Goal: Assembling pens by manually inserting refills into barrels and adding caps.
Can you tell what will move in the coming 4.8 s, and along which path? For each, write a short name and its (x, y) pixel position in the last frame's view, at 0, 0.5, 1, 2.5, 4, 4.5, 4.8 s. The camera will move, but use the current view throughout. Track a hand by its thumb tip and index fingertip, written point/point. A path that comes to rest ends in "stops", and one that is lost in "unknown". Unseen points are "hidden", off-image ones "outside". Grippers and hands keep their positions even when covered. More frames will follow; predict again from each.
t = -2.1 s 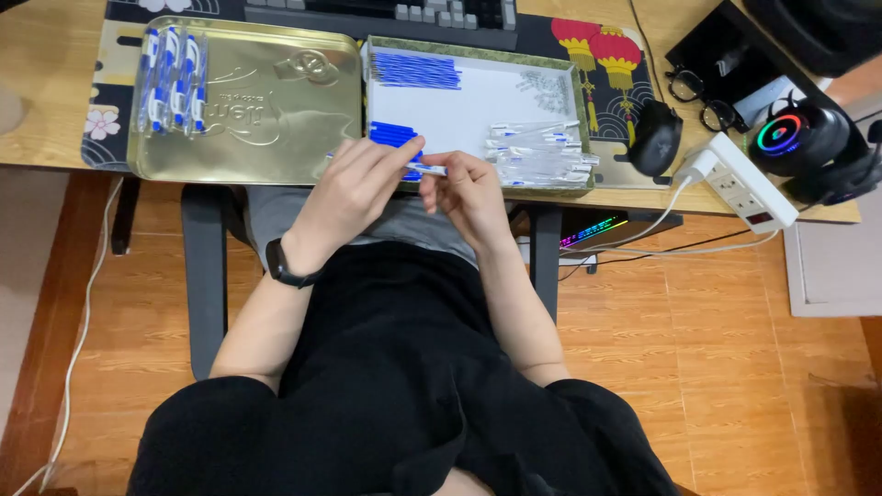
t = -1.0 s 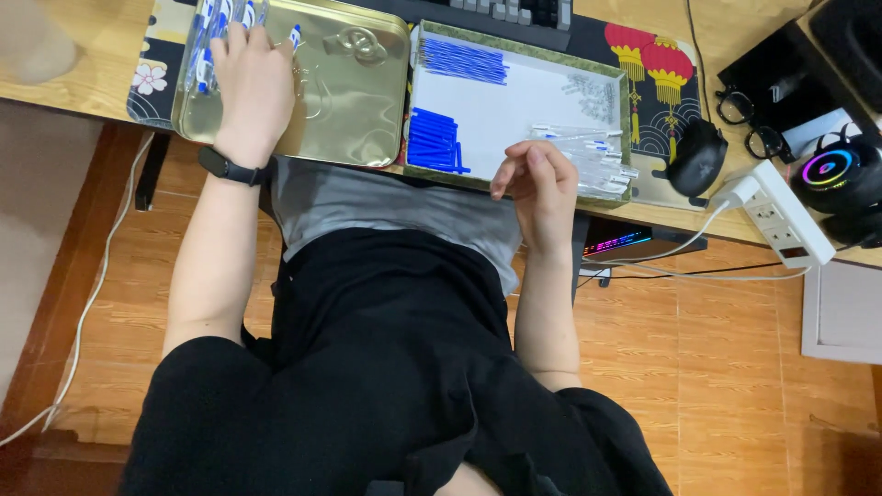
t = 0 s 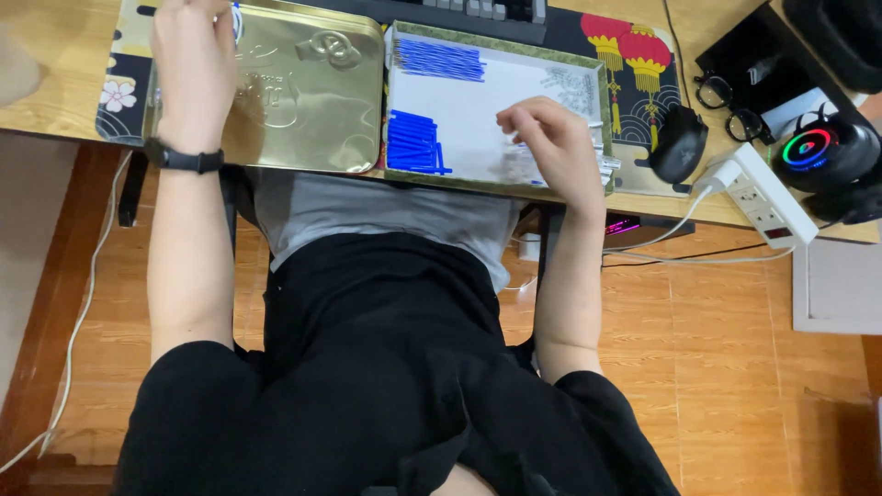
blue and white pen: (236, 28) (234, 53) stops
clear pen barrel with white clip: hidden hidden (552, 119) (404, 123) (418, 146) stops
left hand: (207, 14)/(215, 34) (278, 72)/(292, 68) (293, 77)/(305, 70) (401, 135)/(414, 121) (413, 150)/(419, 142) stops
right hand: (515, 110)/(498, 126) (537, 123)/(530, 123) (541, 121)/(538, 119) (557, 87)/(559, 91) (461, 142)/(448, 142) stops

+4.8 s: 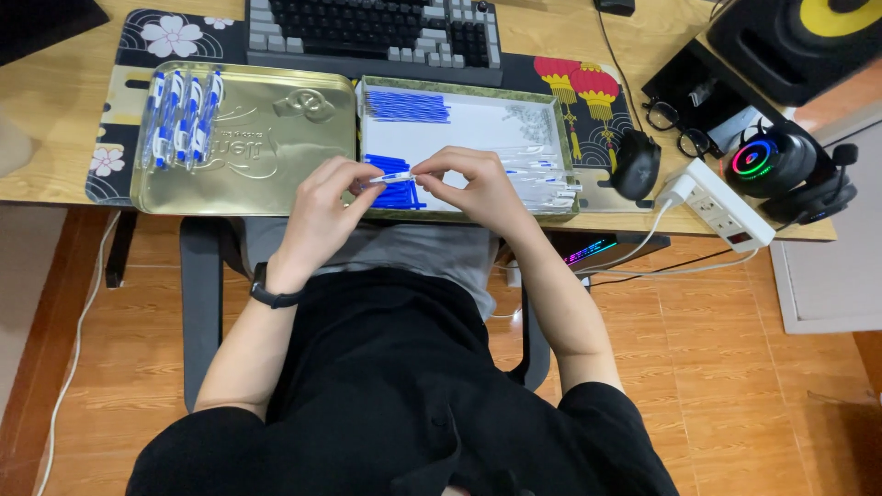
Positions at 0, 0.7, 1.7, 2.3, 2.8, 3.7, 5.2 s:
clear pen barrel with white clip: (383, 180) (381, 182) (368, 171) (343, 153) (354, 164) (348, 161) (324, 155)
thin blue ink refill: hidden hidden hidden (391, 159) (408, 156) (409, 144) (319, 162)
left hand: (377, 185)/(383, 175) (382, 186)/(386, 176) (370, 179)/(370, 169) (358, 165)/(350, 151) (362, 169)/(360, 164) (348, 161)/(351, 154) (337, 153)/(333, 147)
right hand: (418, 176)/(409, 174) (411, 181)/(399, 157) (411, 106)/(402, 102) (393, 162)/(386, 165) (398, 162)/(395, 165) (415, 142)/(411, 146) (417, 191)/(434, 194)

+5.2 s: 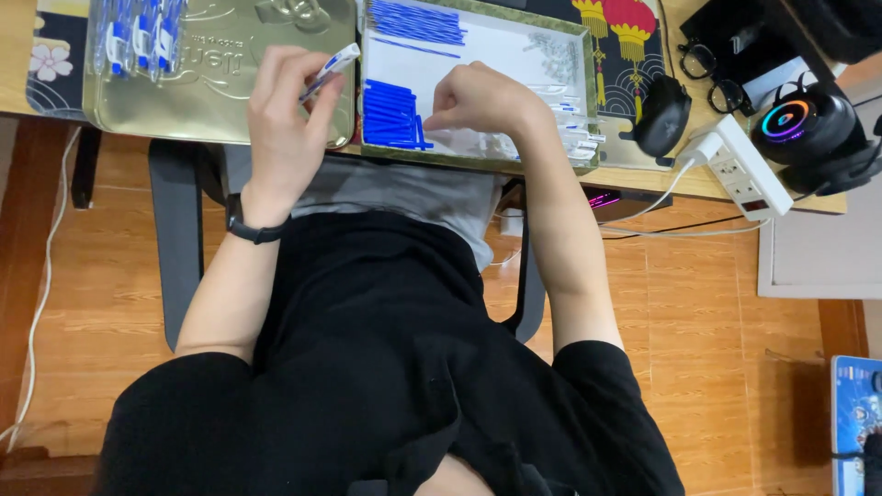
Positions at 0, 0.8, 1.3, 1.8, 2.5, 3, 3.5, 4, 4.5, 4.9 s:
clear pen barrel with white clip: (322, 74) (334, 73) (336, 76) (335, 75) (352, 97) (399, 133) (409, 167) (399, 159) stops
blue plastic pen cap: (419, 132) (426, 129) (423, 129) (428, 124) (443, 77) (489, 120) (460, 147) (452, 146) (440, 144) (436, 147)
left hand: (337, 73)/(333, 64) (345, 76)/(342, 64) (346, 80)/(343, 70) (345, 79)/(342, 69) (373, 99)/(378, 80) (418, 138)/(439, 116) (441, 165)/(449, 157) (428, 151)/(440, 150) (426, 152)/(432, 141) (425, 150)/(430, 142)
right hand: (426, 127)/(445, 132) (423, 133)/(434, 118) (418, 129)/(430, 118) (426, 128)/(436, 118) (441, 97)/(446, 90) (486, 117)/(490, 96) (459, 140)/(458, 130) (446, 146)/(445, 139) (456, 140)/(451, 127) (448, 145)/(443, 132)

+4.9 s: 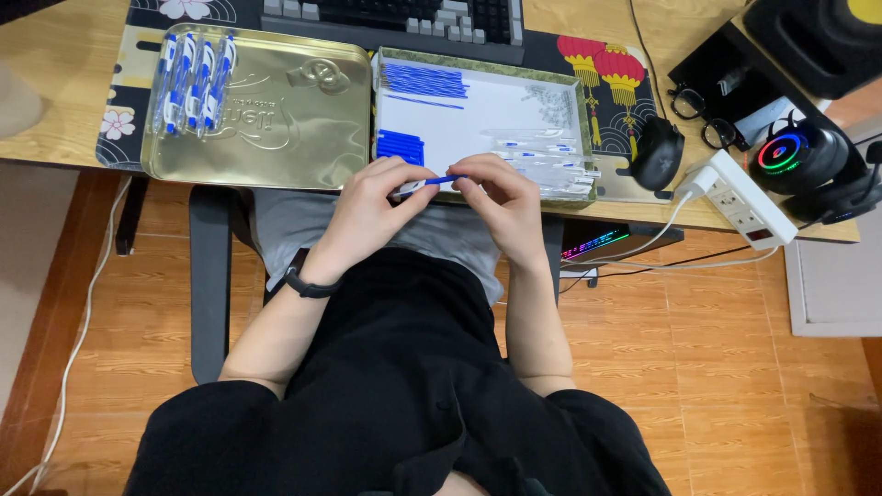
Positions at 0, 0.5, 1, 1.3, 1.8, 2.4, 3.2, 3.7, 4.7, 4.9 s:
clear pen barrel with white clip: (407, 189) (411, 191) (420, 191) (421, 183) (424, 186) (426, 171) (420, 170) (404, 155) (255, 109) (245, 103)
left hand: (433, 185)/(437, 178) (433, 189)/(439, 180) (439, 202)/(446, 175) (416, 183)/(430, 170) (424, 187)/(433, 179) (421, 174)/(432, 153) (423, 171)/(429, 148) (401, 159)/(408, 151) (230, 123)/(263, 106) (247, 127)/(246, 123)
right hand: (453, 180)/(448, 169) (447, 186)/(455, 180) (441, 189)/(447, 183) (446, 184)/(452, 180) (444, 194)/(437, 185) (466, 164)/(434, 160) (465, 163)/(434, 156) (494, 168)/(461, 141) (557, 141)/(517, 143) (576, 137)/(532, 145)

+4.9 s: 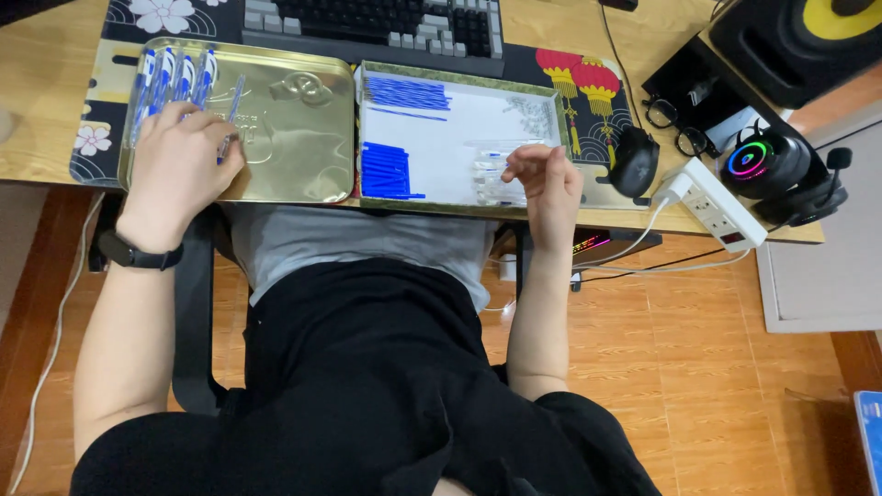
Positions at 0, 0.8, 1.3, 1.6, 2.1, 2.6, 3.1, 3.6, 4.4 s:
clear pen barrel with white clip: hidden (498, 143) (504, 144) (504, 136) (398, 138) (338, 129) (384, 191) (396, 173) (419, 174)
left hand: (233, 142)/(231, 138) (224, 113)/(214, 123) (237, 86)/(237, 89) (308, 88)/(326, 94) (376, 118)/(381, 121) (333, 133)/(368, 123) (375, 166)/(404, 163) (405, 181)/(410, 166) (402, 174)/(405, 166)
right hand: (559, 149)/(517, 156) (509, 145)/(510, 147) (520, 145)/(510, 147) (514, 138)/(510, 136) (485, 114)/(474, 113) (522, 107)/(517, 115) (512, 103)/(508, 99) (458, 189)/(453, 182) (452, 183)/(454, 174)

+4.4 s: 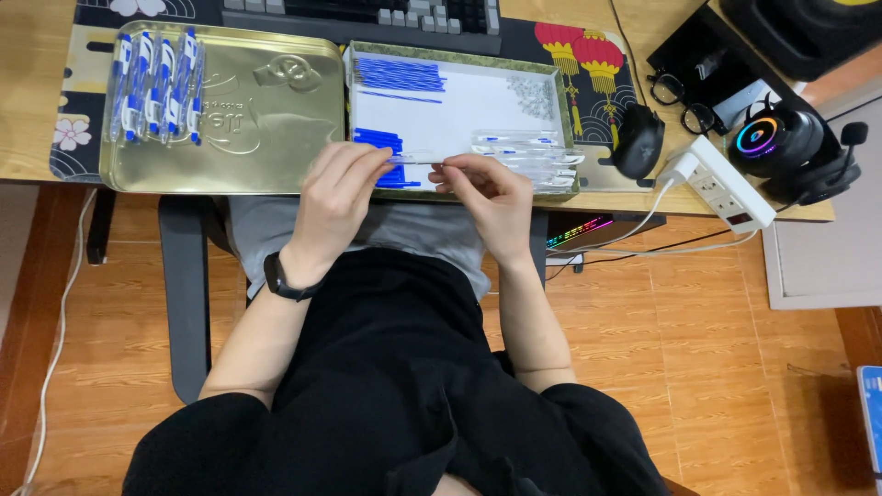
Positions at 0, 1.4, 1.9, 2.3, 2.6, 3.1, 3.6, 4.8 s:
clear pen barrel with white clip: (407, 160) (322, 118) (312, 119) (327, 130) (331, 153) (344, 155) (350, 154) (343, 143)
thin blue ink refill: (401, 96) (401, 96) (399, 108) (407, 103) (410, 149) (396, 141) hidden hidden
blue plastic pen cap: hidden hidden hidden hidden hidden hidden (422, 136) (406, 90)
left hand: (388, 160)/(391, 151) (332, 128)/(329, 122) (319, 129)/(325, 102) (331, 135)/(343, 106) (361, 153)/(362, 135) (361, 157)/(367, 147) (366, 155)/(373, 130) (355, 145)/(358, 122)
right hand: (442, 168)/(443, 159) (427, 92)/(426, 100) (437, 108)/(435, 112) (434, 128)/(417, 128) (431, 149)/(418, 150) (431, 133)/(420, 133) (406, 144)/(388, 126) (413, 99)/(398, 78)

